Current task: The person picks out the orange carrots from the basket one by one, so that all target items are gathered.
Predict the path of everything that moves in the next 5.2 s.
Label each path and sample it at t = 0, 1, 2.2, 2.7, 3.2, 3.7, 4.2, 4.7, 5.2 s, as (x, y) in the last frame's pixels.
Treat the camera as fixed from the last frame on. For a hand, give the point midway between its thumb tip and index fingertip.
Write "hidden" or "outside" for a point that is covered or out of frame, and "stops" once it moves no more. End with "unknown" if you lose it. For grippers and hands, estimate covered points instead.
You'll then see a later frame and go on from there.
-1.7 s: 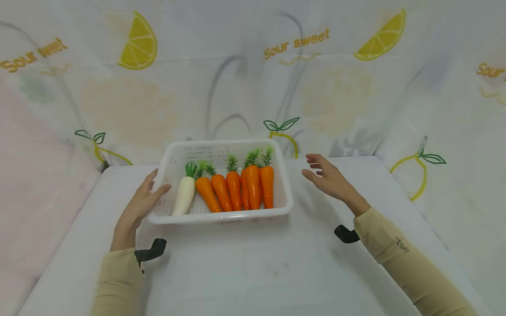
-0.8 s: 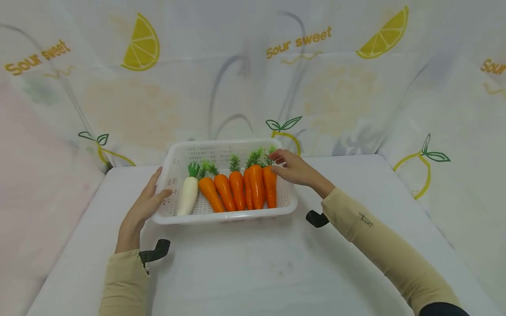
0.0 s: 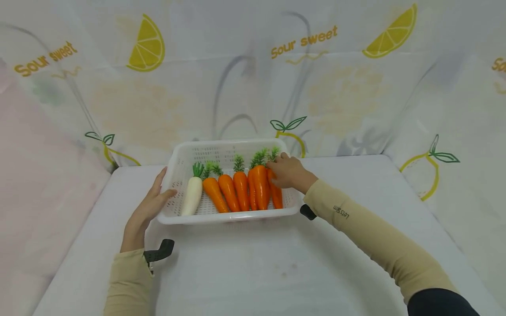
orange carrot: (276, 189) (273, 186) (300, 167) (308, 179) stops
right hand: (264, 172) (261, 173) (293, 148) (300, 163) (302, 167) (302, 166) (304, 164) (302, 155) (286, 150)

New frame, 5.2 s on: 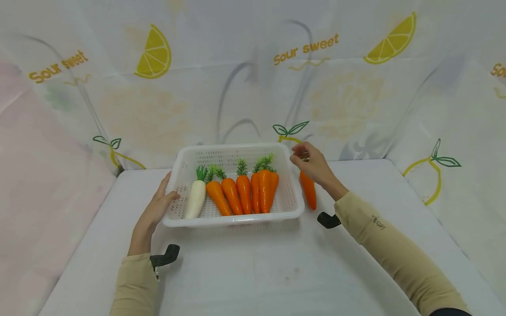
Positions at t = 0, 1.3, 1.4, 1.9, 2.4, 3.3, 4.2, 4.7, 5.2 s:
orange carrot: (265, 189) (264, 188) (265, 188) (261, 186) (260, 179) (279, 161) (315, 172) (320, 179) (322, 184)
right hand: (288, 154) (251, 179) (252, 179) (250, 173) (252, 164) (282, 146) (310, 152) (315, 161) (315, 167)

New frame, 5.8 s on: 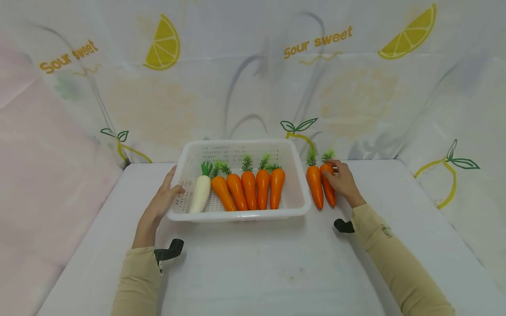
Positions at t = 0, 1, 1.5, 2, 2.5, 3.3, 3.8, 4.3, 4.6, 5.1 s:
orange carrot: (277, 186) (277, 186) (276, 189) (275, 193) (274, 193) (270, 183) (275, 173) (278, 167) (290, 169) (315, 174)
right hand: (323, 166) (277, 159) (266, 168) (265, 172) (269, 180) (260, 171) (266, 156) (271, 153) (283, 150) (306, 151)

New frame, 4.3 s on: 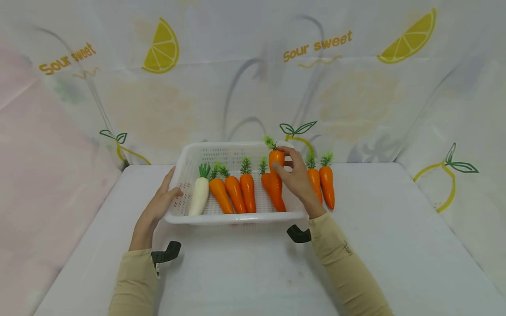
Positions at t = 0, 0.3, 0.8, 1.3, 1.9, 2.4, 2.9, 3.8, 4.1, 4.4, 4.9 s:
orange carrot: (277, 173) (288, 174) (312, 178) (334, 187) (348, 192) (351, 194) (348, 195) (348, 211) stops
right hand: (270, 156) (282, 153) (305, 154) (331, 163) (343, 168) (344, 172) (340, 171) (333, 162) (320, 157) (302, 154) (276, 165)

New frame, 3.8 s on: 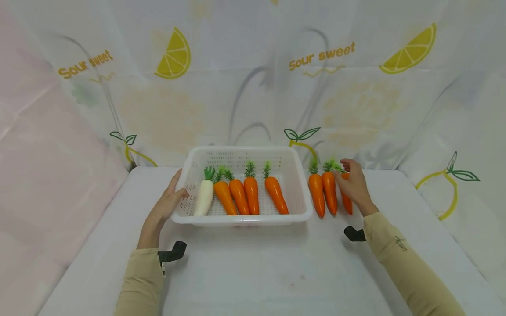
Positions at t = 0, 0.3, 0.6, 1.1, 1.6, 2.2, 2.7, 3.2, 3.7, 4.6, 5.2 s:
orange carrot: (275, 193) (275, 193) (275, 193) (275, 193) (275, 193) (274, 194) (273, 195) (272, 187) (288, 176) (324, 178) (349, 184)
right hand: (335, 167) (323, 161) (305, 158) (279, 168) (264, 181) (263, 189) (262, 189) (262, 179) (280, 165) (320, 166) (346, 170)

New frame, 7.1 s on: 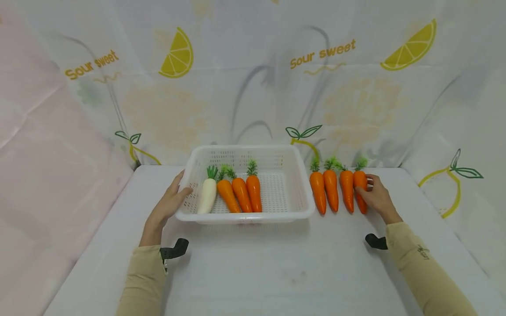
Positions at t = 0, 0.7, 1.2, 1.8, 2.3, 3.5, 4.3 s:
right hand: (359, 181) (359, 179) (335, 167) (299, 164) (271, 174) (246, 184) (249, 177)

